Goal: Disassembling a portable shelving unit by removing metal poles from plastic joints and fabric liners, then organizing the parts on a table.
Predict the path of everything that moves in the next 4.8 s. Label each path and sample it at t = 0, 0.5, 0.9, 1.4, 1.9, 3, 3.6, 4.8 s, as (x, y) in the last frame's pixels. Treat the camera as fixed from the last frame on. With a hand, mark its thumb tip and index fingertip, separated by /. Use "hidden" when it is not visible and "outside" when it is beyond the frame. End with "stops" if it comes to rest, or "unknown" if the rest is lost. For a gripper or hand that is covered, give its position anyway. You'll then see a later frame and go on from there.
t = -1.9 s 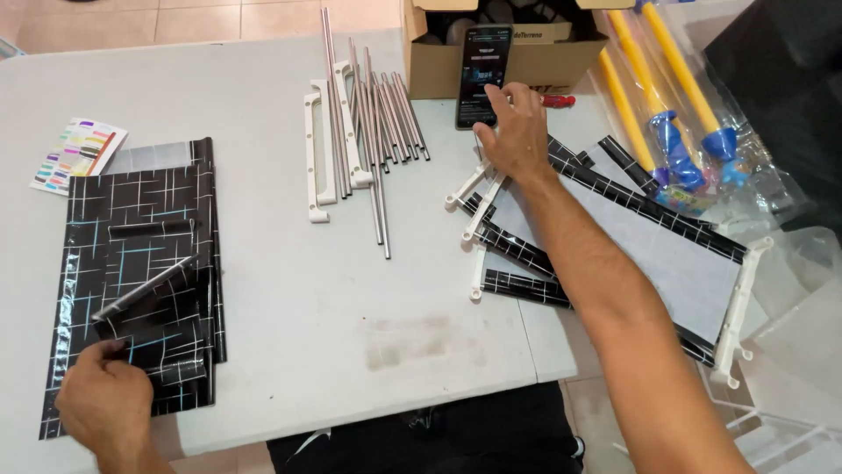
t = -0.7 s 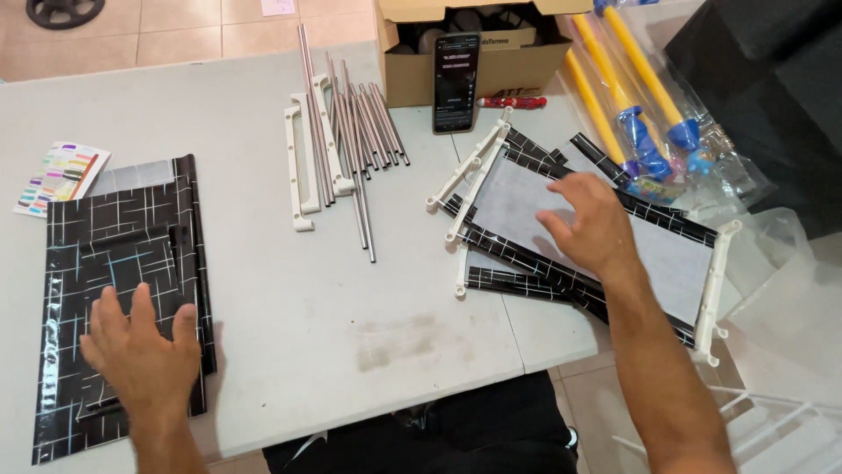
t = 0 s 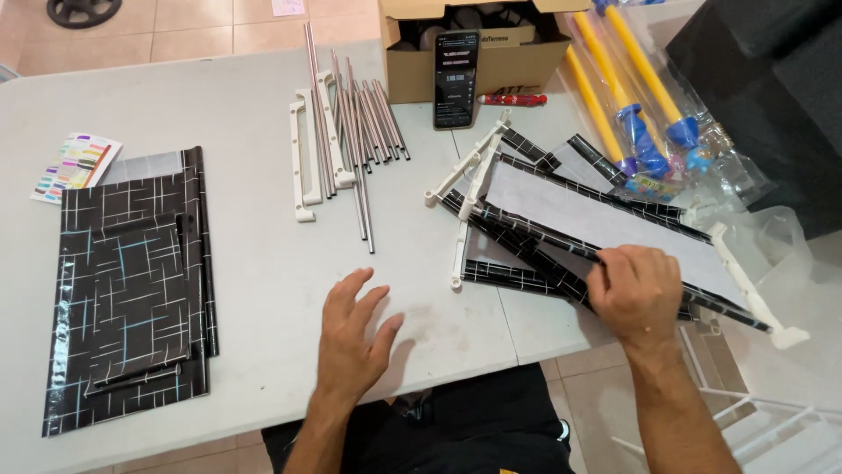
long black and gray fabric liner: (605, 240) (549, 326) (318, 391) (209, 391) (148, 473) outside outside (189, 419)
white plastic side joint: (747, 283) (754, 287) (557, 277) (493, 334) (441, 383) (347, 329) (455, 453) (522, 458)
white plastic side joint: (479, 178) (310, 382) (222, 376) (7, 361) hidden outside outside (41, 388)
left hand: (397, 315)/(386, 291) (334, 360)/(329, 350) outside (218, 418)/(196, 447) (419, 384)/(378, 390) (306, 211)/(260, 274) (395, 311)/(356, 321) (512, 422)/(449, 415)
right hand: (606, 260)/(605, 257) (570, 361)/(569, 361) (543, 317)/(557, 240) (494, 331)/(500, 314) (406, 416)/(425, 362) outside/(402, 415) outside/(463, 400) (473, 464)/(506, 411)

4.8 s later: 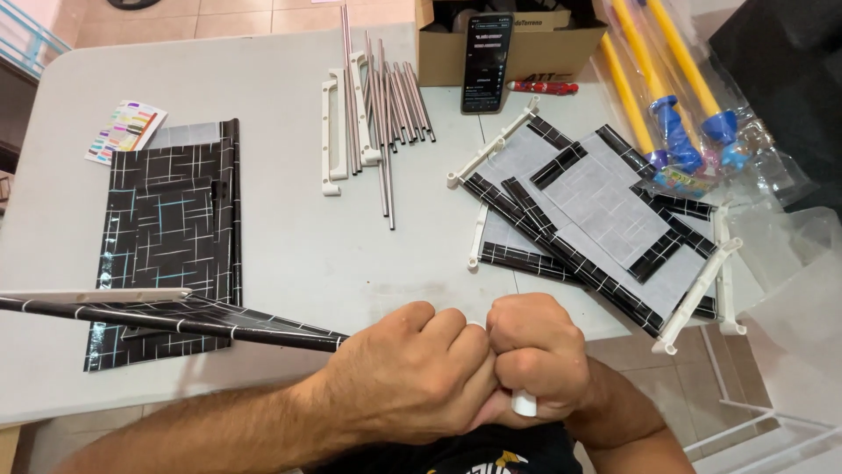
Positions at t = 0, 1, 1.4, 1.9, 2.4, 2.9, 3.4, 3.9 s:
long black and gray fabric liner: (224, 323) (194, 360) (191, 363) (202, 355) (187, 366) (204, 367) (234, 353) (345, 303)
white plastic side joint: (524, 402) (523, 423) (534, 409) (524, 248) (403, 176) (329, 117) (335, 130) (335, 130)
white plastic side joint: (99, 295) (71, 341) (49, 354) (33, 346) (6, 365) (24, 364) (76, 363) (96, 349)
long metal pole: hidden hidden hidden (405, 390) (424, 385) (449, 384) (467, 338) (343, 306)
left hand: (518, 389)/(458, 378) (525, 420)/(444, 409) (513, 411)/(440, 391) (407, 397)/(366, 365) (423, 393)/(390, 364) (443, 379)/(412, 379) (450, 334)/(426, 343) (91, 369)/(80, 347)
right hand: (477, 417)/(513, 377) (474, 443)/(511, 395) (469, 426)/(517, 383) (559, 185)/(566, 195) (382, 99)/(380, 89) (347, 139)/(344, 131) (476, 370)/(409, 310) (486, 276)/(457, 269)

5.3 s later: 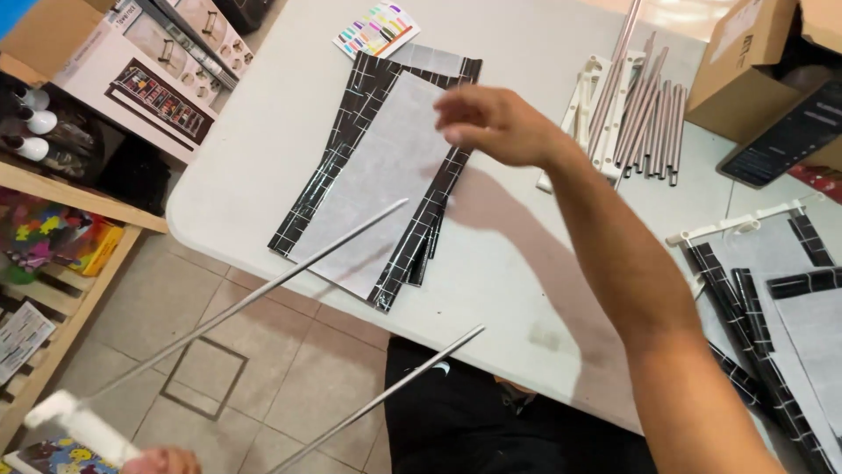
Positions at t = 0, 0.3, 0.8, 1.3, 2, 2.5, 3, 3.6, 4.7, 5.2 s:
white plastic side joint: (99, 435) (327, 291) (634, 359) (582, 413) (558, 391) (518, 357) (515, 359) (495, 349) (464, 323) (551, 249)
long metal pole: (250, 298) (515, 272) outside outside (835, 456) (750, 409) (741, 394) (718, 245) (601, 152) (601, 152)
long metal pole: (375, 402) (510, 416) outside outside outside outside (515, 429) (619, 461) (594, 456) (703, 440)
left hand: (153, 466)/(165, 468) (336, 316)/(341, 342) (649, 389)/(626, 377) (648, 356)/(629, 323) (630, 345)/(614, 312) (569, 298)/(561, 287) (571, 292)/(568, 298) (538, 274)/(537, 274) (496, 237)/(509, 245) (532, 325)/(535, 321)
right hand: (447, 134)/(436, 108) (676, 301)/(685, 278) (804, 442)/(788, 430) (756, 423)/(767, 418) (719, 395)/(741, 414) (662, 363)/(669, 372) (665, 365)/(681, 381) (691, 217)/(714, 218) (546, 467)/(560, 439) (626, 405)/(659, 429)

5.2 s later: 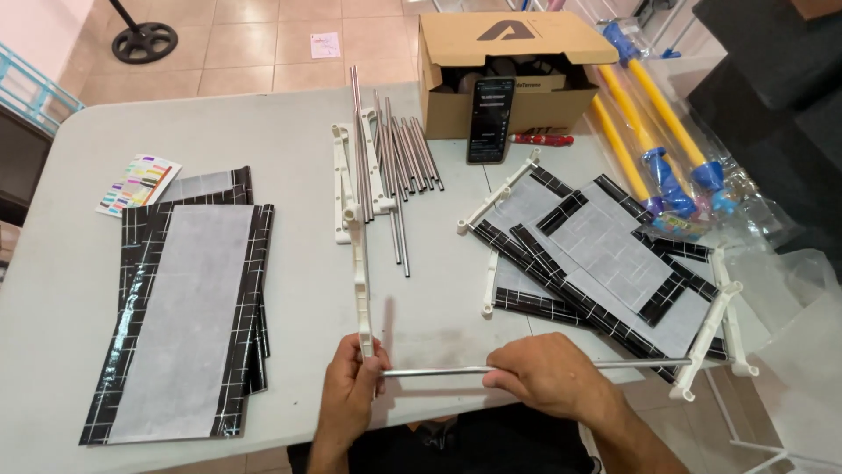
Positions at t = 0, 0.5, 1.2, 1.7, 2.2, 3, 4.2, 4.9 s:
white plastic side joint: (360, 283) (338, 253) (300, 283) (303, 244) (245, 262) (292, 264) (328, 190) (328, 190)
long metal pole: (537, 369) (521, 341) (502, 330) (501, 323) (503, 279) (396, 199) stops
left hand: (376, 355)/(382, 350) (349, 326)/(360, 327) (341, 328)/(339, 320) (327, 304)/(333, 306) (269, 305)/(283, 302) (333, 321)/(318, 302) (381, 310)/(378, 297) (382, 320)/(384, 311)
right hand: (481, 376)/(518, 379) (499, 350)/(526, 347) (521, 325)/(538, 339) (515, 329)/(539, 326) (548, 292)/(565, 296) (404, 256)/(411, 225) (559, 300)/(582, 262) (578, 309)/(587, 287)

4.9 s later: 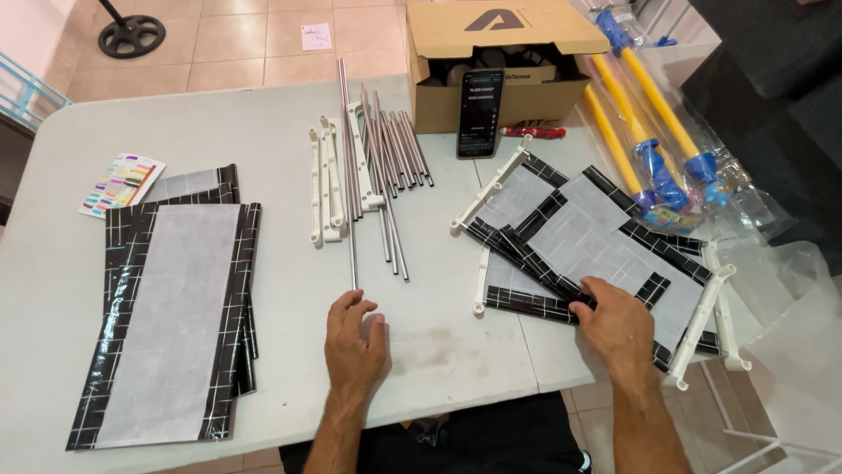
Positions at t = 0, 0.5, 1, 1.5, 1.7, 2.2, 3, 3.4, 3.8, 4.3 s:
long black and gray fabric liner: (168, 323) (168, 323) (168, 323) (168, 323) (168, 323) (168, 323) (168, 323) (168, 323) (168, 323) (207, 227)
small black and gray fabric liner: (592, 254) (594, 253) (481, 343) (249, 351) (200, 356) (180, 306) (180, 306) (180, 306) (180, 306) hidden
small black and gray fabric liner: (591, 200) (591, 200) (591, 200) (591, 200) (564, 227) (527, 253) (257, 348) (205, 328) (188, 317) (181, 320)
left hand: (375, 319)/(377, 310) (380, 314)/(379, 309) (438, 363)/(426, 315) (201, 344)/(168, 319) (169, 337)/(146, 336) (198, 309)/(175, 302) (236, 303)/(234, 288) (161, 306)/(144, 276) (177, 288)/(144, 289) (171, 293)/(118, 299)
right hand: (574, 305)/(584, 283) (590, 299)/(599, 281) (470, 332)/(476, 326) (499, 294)/(507, 266) (532, 283)/(540, 257) (527, 284)/(528, 270) (413, 372)/(412, 341) (411, 372)/(410, 348) stops

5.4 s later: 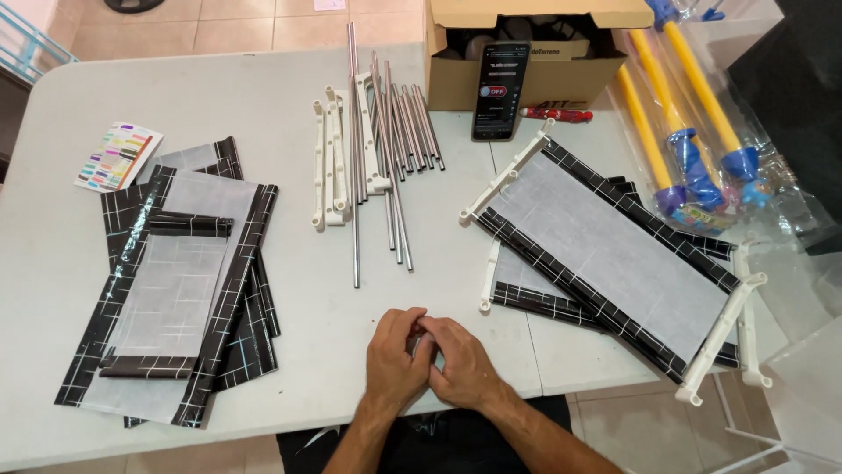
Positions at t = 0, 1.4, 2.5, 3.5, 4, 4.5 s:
long metal pole: (395, 178) (395, 178) (395, 178) (395, 178) (391, 162) (388, 159)
left hand: (425, 334)/(425, 313) (421, 329)/(422, 309) (393, 317)/(383, 300) (397, 311)/(391, 292) (385, 307)/(375, 294) (389, 299)/(377, 284)
right hand: (425, 356)/(417, 320) (424, 346)/(414, 317) (407, 329)/(409, 304) (402, 318)/(399, 289) (386, 302)/(387, 273) (383, 296)/(382, 273)

